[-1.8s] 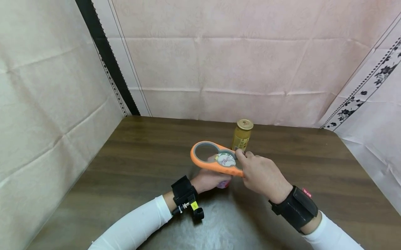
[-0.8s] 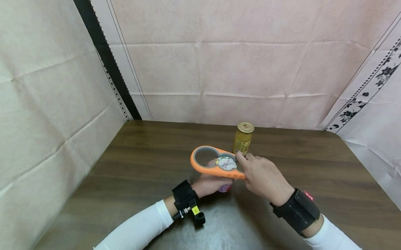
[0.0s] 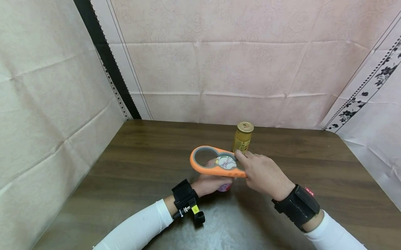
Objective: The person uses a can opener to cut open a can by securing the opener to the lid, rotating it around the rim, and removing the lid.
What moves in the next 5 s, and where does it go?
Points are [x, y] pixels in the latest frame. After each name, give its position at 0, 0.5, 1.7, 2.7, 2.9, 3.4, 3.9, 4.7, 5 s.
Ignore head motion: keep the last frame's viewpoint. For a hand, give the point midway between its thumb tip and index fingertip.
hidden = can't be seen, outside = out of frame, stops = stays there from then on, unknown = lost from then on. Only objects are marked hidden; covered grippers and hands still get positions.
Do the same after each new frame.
right hand: [242, 166] [242, 166] [243, 165] [242, 164] [242, 164] [242, 163] [241, 162] [239, 159] [238, 158]

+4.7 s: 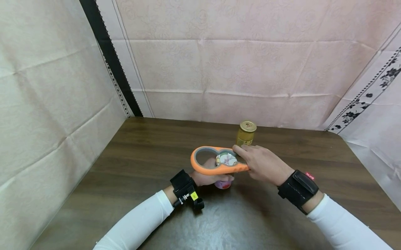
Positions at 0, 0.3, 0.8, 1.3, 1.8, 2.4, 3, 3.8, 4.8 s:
right hand: [241, 159] [240, 157] [239, 157] [239, 155] [239, 155] [238, 155] [238, 155] stops

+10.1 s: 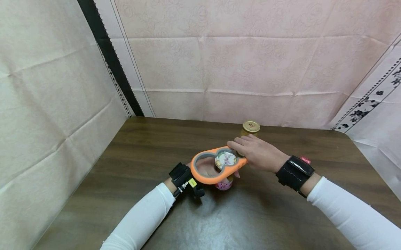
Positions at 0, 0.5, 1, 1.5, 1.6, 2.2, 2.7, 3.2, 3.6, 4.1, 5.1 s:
orange and gray jar opener: [229, 169] [227, 169] [229, 164] [231, 163] [231, 162] [234, 160] [237, 158] [243, 154] [248, 152] [252, 157] [255, 159]
glass jar with pink label: [224, 179] [224, 178] [225, 177] [225, 176] [225, 176] [227, 175] [228, 174] [229, 173] [229, 172] [229, 171] [225, 167]
round jar lid with white underside: [226, 160] [225, 158] [230, 155] [233, 154] [233, 154] [236, 153] [239, 153] [244, 156] [247, 158] stops
right hand: [234, 152] [236, 151] [243, 151] [247, 155] [247, 155] [249, 158] [250, 161] [251, 167] [251, 172] [252, 180] [250, 180]

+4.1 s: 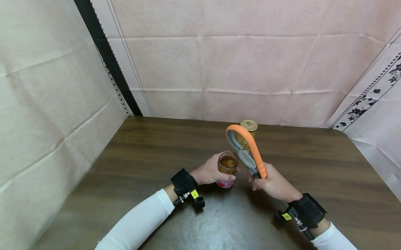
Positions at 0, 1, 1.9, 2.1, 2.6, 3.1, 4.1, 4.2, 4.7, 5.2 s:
orange and gray jar opener: [249, 156] [252, 158] [250, 160] [249, 161] [247, 163] [246, 164] [243, 167] [242, 169] [240, 171] [239, 174]
glass jar with pink label: [227, 170] [223, 165] [210, 149] [206, 145] [204, 143] [201, 141] stops
round jar lid with white underside: [247, 159] [247, 158] [245, 161] [244, 162] [242, 163] [241, 165] [238, 167] [237, 168] [235, 170] [234, 171]
left hand: [236, 168] [233, 163] [216, 143] [214, 140] [210, 136] [207, 134] [206, 133] [206, 133] [206, 133] [202, 133]
right hand: [250, 179] [248, 179] [246, 181] [245, 182] [244, 184] [242, 185] [240, 189] [239, 190] [239, 194] [238, 188]

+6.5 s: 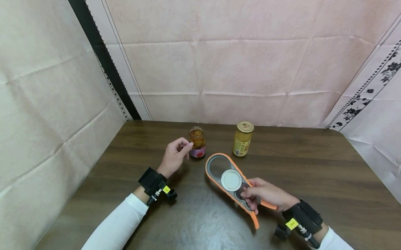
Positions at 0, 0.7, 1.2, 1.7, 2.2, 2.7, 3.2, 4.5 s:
orange and gray jar opener: [234, 185] [232, 194] [230, 197] [230, 198] [230, 198] [234, 186] [243, 173] [247, 164]
round jar lid with white underside: [231, 181] [227, 187] [226, 190] [226, 191] [230, 186] stops
left hand: [190, 146] [190, 146] [191, 147] [191, 146] [191, 146] [191, 147] [200, 153] [234, 140]
right hand: [244, 197] [238, 204] [236, 205] [237, 205] [237, 206] [243, 199] [247, 190] [261, 172]

